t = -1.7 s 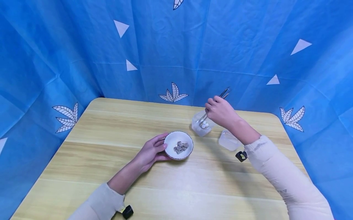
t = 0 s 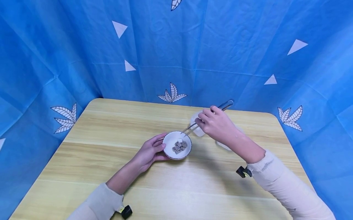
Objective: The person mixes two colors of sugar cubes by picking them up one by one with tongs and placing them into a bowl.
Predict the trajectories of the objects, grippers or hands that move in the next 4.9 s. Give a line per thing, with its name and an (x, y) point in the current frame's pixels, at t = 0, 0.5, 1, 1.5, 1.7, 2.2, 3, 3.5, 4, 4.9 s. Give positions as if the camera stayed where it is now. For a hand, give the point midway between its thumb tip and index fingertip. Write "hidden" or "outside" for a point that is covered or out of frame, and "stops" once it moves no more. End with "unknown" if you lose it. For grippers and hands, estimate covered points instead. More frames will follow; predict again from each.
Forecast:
metal tongs: (207, 119) (220, 110) (225, 114) (223, 118) (221, 118) (219, 118) (220, 119) (225, 120) (228, 121) (210, 139)
white sugar cube: hidden hidden hidden hidden hidden hidden hidden hidden (199, 121) (180, 138)
right hand: (198, 118) (211, 110) (217, 116) (216, 124) (214, 124) (212, 123) (215, 122) (217, 123) (219, 122) (201, 139)

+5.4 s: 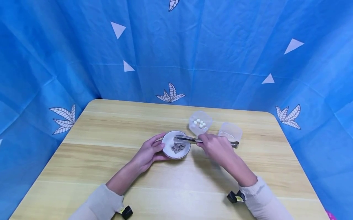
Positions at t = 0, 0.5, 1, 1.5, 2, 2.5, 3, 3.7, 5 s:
metal tongs: (206, 142) (206, 141) (218, 131) (226, 123) (224, 121) (218, 119) (216, 118) (211, 114) (217, 118)
right hand: (197, 142) (197, 142) (207, 131) (216, 122) (216, 123) (210, 122) (209, 121) (204, 116) (211, 119)

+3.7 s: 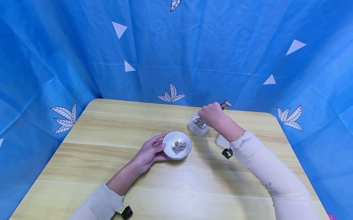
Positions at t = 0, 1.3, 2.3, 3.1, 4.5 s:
metal tongs: (212, 114) (218, 118) (225, 125) (209, 136) (227, 120)
white sugar cube: hidden hidden (195, 120) (179, 137) (174, 141)
right hand: (205, 117) (212, 119) (215, 123) (199, 137) (216, 120)

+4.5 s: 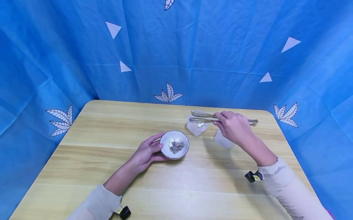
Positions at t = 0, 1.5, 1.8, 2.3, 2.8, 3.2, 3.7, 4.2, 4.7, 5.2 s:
metal tongs: (223, 119) (215, 115) (215, 114) (215, 112) (211, 111) (207, 109) (200, 108) (202, 108) (209, 106) (215, 106)
right hand: (213, 119) (208, 118) (208, 118) (208, 117) (206, 114) (202, 114) (195, 113) (197, 113) (203, 107) (207, 106)

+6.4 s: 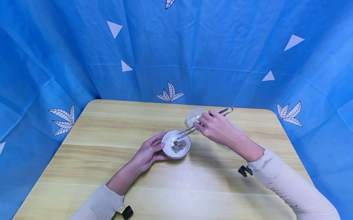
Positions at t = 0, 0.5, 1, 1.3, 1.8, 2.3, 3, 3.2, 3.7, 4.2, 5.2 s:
metal tongs: (204, 123) (207, 123) (220, 111) (224, 110) (217, 110) (214, 113) (212, 113) (212, 113) (214, 113) (219, 115) (218, 123)
white sugar cube: hidden hidden hidden hidden hidden hidden hidden hidden hidden (194, 120) (187, 125)
right hand: (196, 123) (199, 122) (209, 112) (215, 112) (212, 113) (212, 116) (209, 118) (209, 118) (210, 115) (216, 116) (210, 121)

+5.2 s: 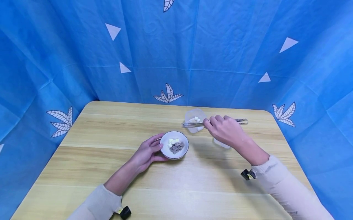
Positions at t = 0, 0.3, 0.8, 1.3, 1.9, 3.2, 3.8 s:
metal tongs: (215, 123) (209, 129) (206, 132) (211, 123) (218, 109) (205, 109) (206, 111)
white sugar cube: (185, 125) (179, 133) (181, 140) stops
right hand: (208, 122) (201, 128) (199, 132) (201, 123) (208, 109) (204, 112) (204, 113)

